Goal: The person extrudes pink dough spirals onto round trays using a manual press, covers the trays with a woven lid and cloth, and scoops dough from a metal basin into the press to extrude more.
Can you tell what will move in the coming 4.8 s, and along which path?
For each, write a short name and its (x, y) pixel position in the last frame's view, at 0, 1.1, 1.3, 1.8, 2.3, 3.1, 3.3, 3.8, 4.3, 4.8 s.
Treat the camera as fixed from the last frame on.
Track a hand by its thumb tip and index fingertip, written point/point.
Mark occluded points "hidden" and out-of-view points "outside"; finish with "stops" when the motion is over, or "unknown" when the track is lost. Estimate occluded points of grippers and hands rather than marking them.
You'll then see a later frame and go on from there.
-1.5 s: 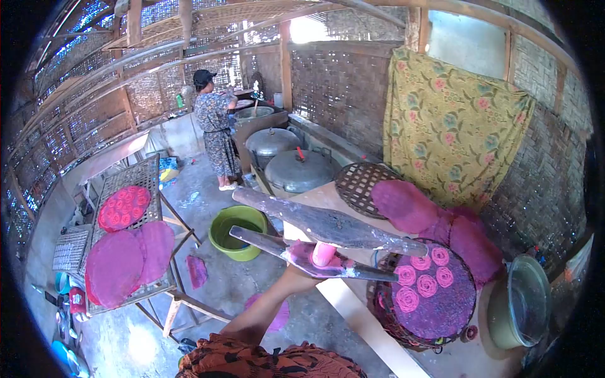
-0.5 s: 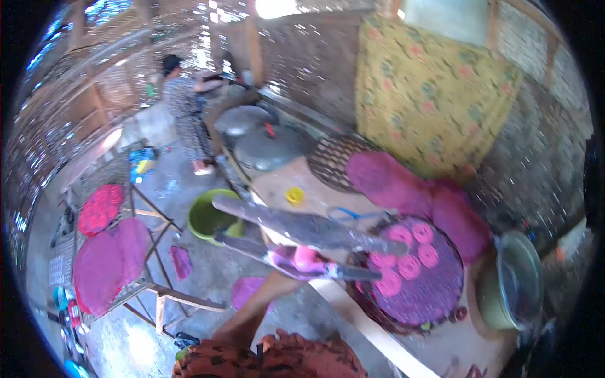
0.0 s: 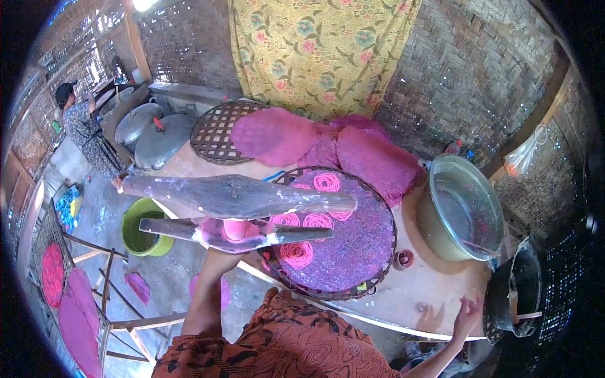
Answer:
wooden press handle with pink plunger: (236, 197) (287, 224) (341, 236) (435, 226) (435, 237) (378, 229) (389, 234) (377, 245) (404, 237) (411, 232)
wooden press handle with brass cylinder: (234, 236) (262, 235) (308, 244) (378, 245) (387, 252) (344, 243) (356, 247) (352, 256) (382, 251) (390, 241)
left hand: (257, 240)/(253, 230) (277, 246)/(283, 225) (322, 281)/(344, 245) (339, 87)/(428, 96) (404, 115)/(441, 126) (334, 145)/(357, 152) (337, 152)/(362, 156) (336, 164)/(356, 172) (364, 159)/(385, 168) (363, 152)/(381, 160)
right hand: (469, 299)/(471, 297) (446, 290)/(464, 275) (380, 336)/(359, 286) (388, 288)/(334, 296) (418, 294)/(357, 298) (400, 281)/(369, 286) (407, 284)/(383, 289) (389, 295)/(372, 294) (425, 267)/(399, 285) (428, 263)/(411, 287)

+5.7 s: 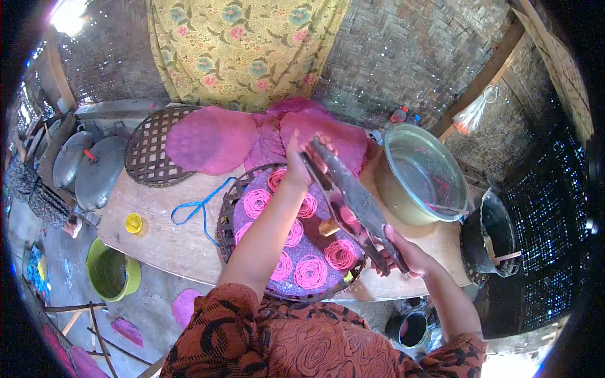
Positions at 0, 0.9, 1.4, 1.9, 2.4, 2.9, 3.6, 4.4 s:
wooden press handle with pink plunger: (360, 201) (349, 198) (368, 185) (377, 196) (377, 200) (363, 174) (347, 161) (214, 145)
wooden press handle with brass cylinder: (342, 215) (334, 214) (355, 198) (367, 211) (368, 214) (353, 187) (338, 177) hidden
left hand: (295, 128)/(317, 136) (279, 133)/(296, 141) (306, 111)/(320, 125) (315, 130)/(331, 139) (318, 137)/(332, 146) (308, 108)/(321, 120) (284, 105)/(294, 116) (77, 96)/(100, 113)
right hand: (391, 226)/(369, 243) (384, 223)/(379, 248) (400, 206)/(385, 235) (410, 212)/(400, 243) (408, 217)/(403, 247) (393, 187)/(381, 214) (378, 171)/(382, 200) (372, 158)/(359, 173)

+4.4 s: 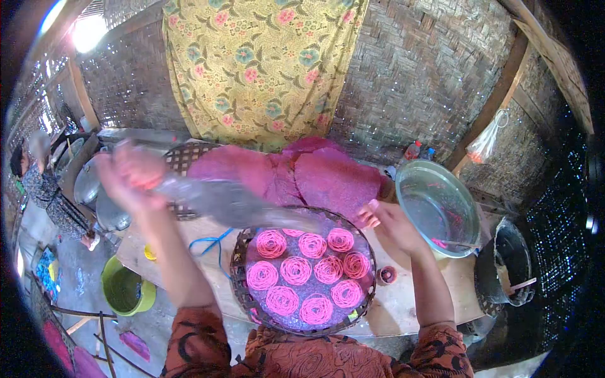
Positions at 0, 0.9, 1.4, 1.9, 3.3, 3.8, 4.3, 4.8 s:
wooden press handle with pink plunger: (222, 200) (137, 272) (137, 276) (136, 277) (208, 303) (253, 288) (229, 281) (188, 314)
wooden press handle with brass cylinder: hidden (120, 286) (131, 287) (129, 285) (199, 320) (239, 306) (288, 288) (260, 256)
round pink mesh cloth: (232, 170) (232, 170) (236, 135) (308, 262) (305, 270) stops
left hand: (100, 149)/(122, 168) (105, 232)/(129, 254) (91, 240)/(111, 257) (89, 239)/(107, 256) (104, 263)/(134, 265) (268, 308)/(260, 299) (289, 292)/(295, 282) (254, 289)/(259, 284)
right hand: (372, 207)/(361, 221) (217, 217)/(221, 212) (289, 132)/(277, 116) (361, 237)/(356, 232) (266, 327)/(265, 298) (291, 299)/(299, 293) (213, 319)/(182, 269) (195, 296)/(160, 294)

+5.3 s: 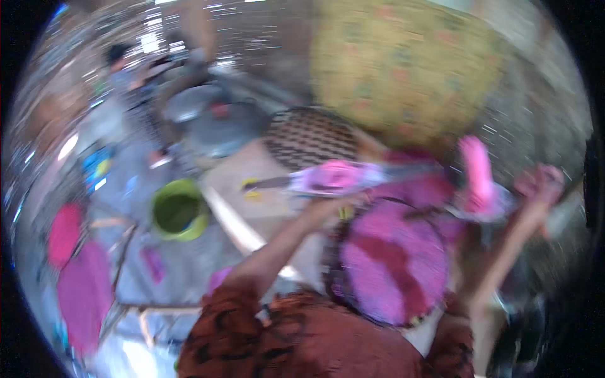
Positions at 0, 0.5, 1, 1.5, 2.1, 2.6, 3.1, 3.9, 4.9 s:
wooden press handle with pink plunger: (480, 200) (456, 209) (379, 244) (498, 282) (497, 280) (493, 284) (410, 167) (286, 200) (287, 184)
wooden press handle with brass cylinder: (337, 179) (413, 150) (352, 173) (504, 223) (500, 224) (508, 219) (471, 157) (377, 195) (357, 158)
dough spatula: (508, 296) (508, 296) (503, 297) (513, 287) (496, 277) (504, 284) (558, 226) (446, 225) (401, 197)
left hand: (364, 198)/(369, 193) (413, 172)/(426, 141) (365, 130)/(364, 106) (505, 231)/(502, 235) (501, 231)/(499, 236) (512, 225)/(510, 232) (477, 180)/(476, 153) (390, 212)/(392, 196) (371, 167)/(360, 151)
right hand: (555, 177)/(551, 168) (463, 230)/(453, 223) (510, 299)/(509, 296) (519, 287)/(513, 287) (502, 288)/(495, 283) (505, 283)/(502, 281) (552, 263)/(548, 252) (450, 237)/(440, 214) (404, 239)/(403, 223)

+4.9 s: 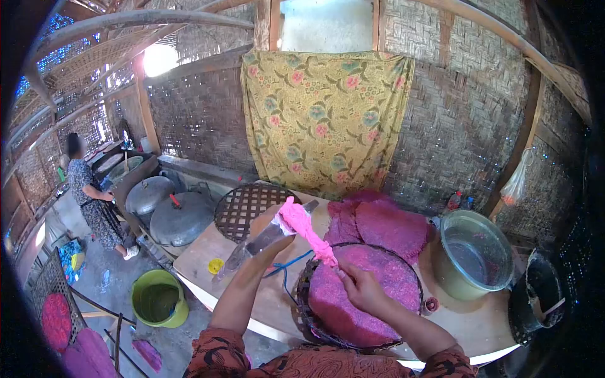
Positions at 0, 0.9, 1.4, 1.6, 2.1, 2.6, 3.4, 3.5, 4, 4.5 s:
wooden press handle with pink plunger: (236, 258) (232, 260) (251, 257) (259, 256) (244, 261) (219, 260) (346, 287) (372, 275) (365, 248) (406, 244)
wooden press handle with brass cylinder: (286, 223) (295, 243) (282, 231) (304, 228) (302, 231) (263, 234) (275, 203) (263, 230) (325, 290) (346, 268)
dough spatula: (319, 246) (339, 238) (343, 193) (320, 210) (333, 242) (465, 218) (485, 273) stops
left hand: (300, 227)/(288, 217) (306, 248)/(299, 235) (299, 234)/(288, 220) (322, 233)/(316, 218) (291, 220)/(291, 211) (268, 238)/(258, 222) (282, 217)/(292, 215) (287, 233)/(282, 226) (351, 303)/(348, 283) (355, 292)/(363, 258)
right hand: (343, 275)/(340, 263) (381, 238)/(362, 222) (390, 235)/(373, 203) (351, 261)/(340, 233) (354, 275)/(348, 255) (480, 235)/(477, 229) (364, 257)/(320, 276) (393, 250)/(356, 263) (370, 298)/(378, 235) (425, 286)/(391, 310)

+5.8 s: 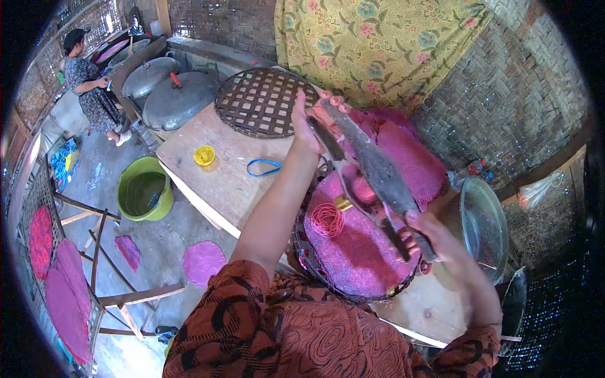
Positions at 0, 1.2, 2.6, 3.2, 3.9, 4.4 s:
wooden press handle with pink plunger: (378, 172) (389, 152) (417, 148) (405, 155) (433, 169) (436, 177)
wooden press handle with brass cylinder: (354, 189) (372, 164) (405, 158) (395, 163) (421, 177) (426, 185)
left hand: (296, 89)/(322, 97) (313, 85)/(334, 92) (348, 85)/(367, 96) (354, 87)/(369, 101) (376, 99)/(391, 114) (381, 105)/(393, 121)
right hand: (410, 216)/(393, 228) (424, 170)/(407, 197) (444, 164)/(436, 193) (426, 180)/(416, 196) (457, 183)/(450, 215) (458, 189)/(452, 220)

